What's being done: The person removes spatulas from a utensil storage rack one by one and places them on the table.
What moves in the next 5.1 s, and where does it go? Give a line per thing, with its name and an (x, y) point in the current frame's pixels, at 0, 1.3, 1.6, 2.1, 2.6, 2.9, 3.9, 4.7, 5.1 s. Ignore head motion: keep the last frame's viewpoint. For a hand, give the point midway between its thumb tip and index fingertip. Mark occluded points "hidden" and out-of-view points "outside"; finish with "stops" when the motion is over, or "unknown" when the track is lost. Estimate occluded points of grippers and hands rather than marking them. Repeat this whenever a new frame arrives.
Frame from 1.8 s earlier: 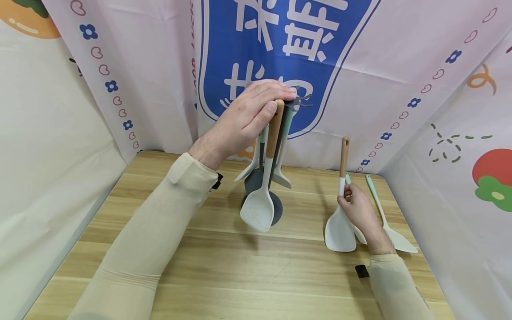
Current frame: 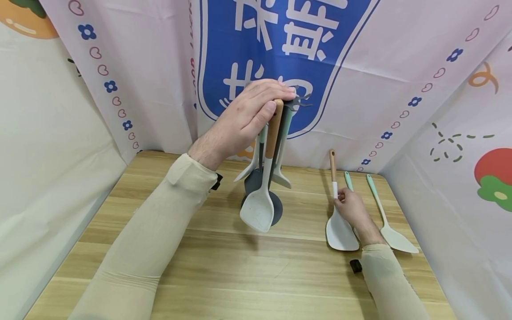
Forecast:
white spatula with wooden handle: (337, 207) (336, 213) (336, 220) stops
right hand: (328, 197) (325, 191) (321, 185) (311, 179) (297, 177) (289, 177) (258, 173) stops

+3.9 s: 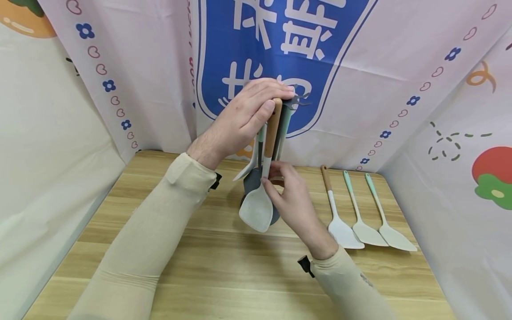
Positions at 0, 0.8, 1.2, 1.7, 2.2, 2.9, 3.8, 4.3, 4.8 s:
off-white spatula with wooden handle: (265, 177) (265, 178) (267, 178) (269, 180) (278, 180) (298, 182) (317, 185) (318, 188) (319, 192)
right hand: (257, 173) (258, 174) (260, 175) (261, 177) (270, 180) (290, 181) (309, 181) (311, 184) (312, 187)

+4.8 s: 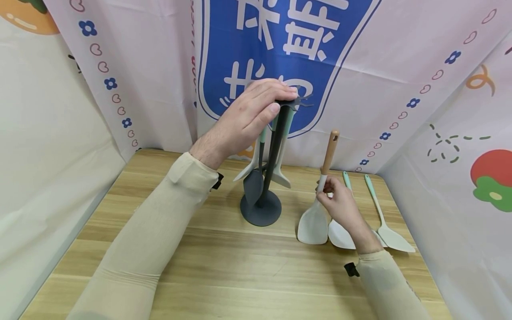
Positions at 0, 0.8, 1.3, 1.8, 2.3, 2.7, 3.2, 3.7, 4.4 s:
off-white spatula with wooden handle: (319, 192) (316, 195) (315, 198) (310, 202) (311, 203) (309, 205) (314, 210) stops
right hand: (312, 188) (309, 185) (307, 186) (303, 191) (303, 192) (302, 190) (298, 173) (292, 167) (283, 163)

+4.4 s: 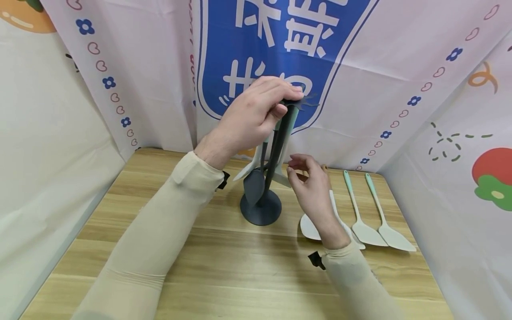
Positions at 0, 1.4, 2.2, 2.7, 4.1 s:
left hand: (287, 101) (283, 92) (246, 120) (248, 149) (244, 166)
right hand: (282, 162) (271, 157) (268, 161) stops

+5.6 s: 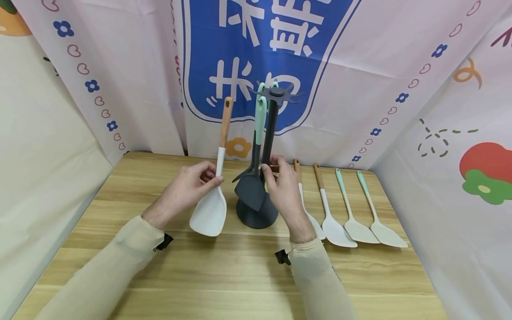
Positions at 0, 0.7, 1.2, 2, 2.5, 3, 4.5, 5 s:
white spatula with wooden handle: (219, 175) (217, 194) (220, 203) (223, 207) stops
left hand: (215, 177) (213, 197) (215, 205) (217, 207) (218, 207) (216, 204) (227, 167) (241, 162)

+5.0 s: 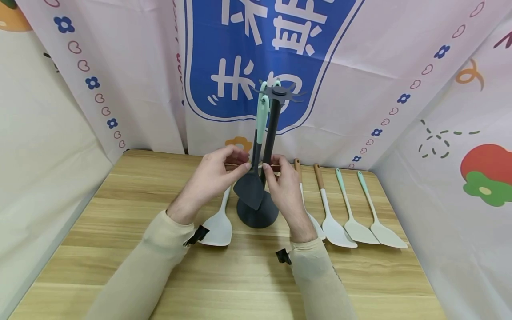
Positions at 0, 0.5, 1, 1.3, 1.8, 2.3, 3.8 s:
dark gray spatula with mint handle: (257, 160) (258, 159) (255, 159) (253, 159) (246, 162) (232, 162) (191, 181)
left hand: (242, 161) (253, 158) (250, 160) (248, 162) (242, 163) (228, 164) (189, 177)

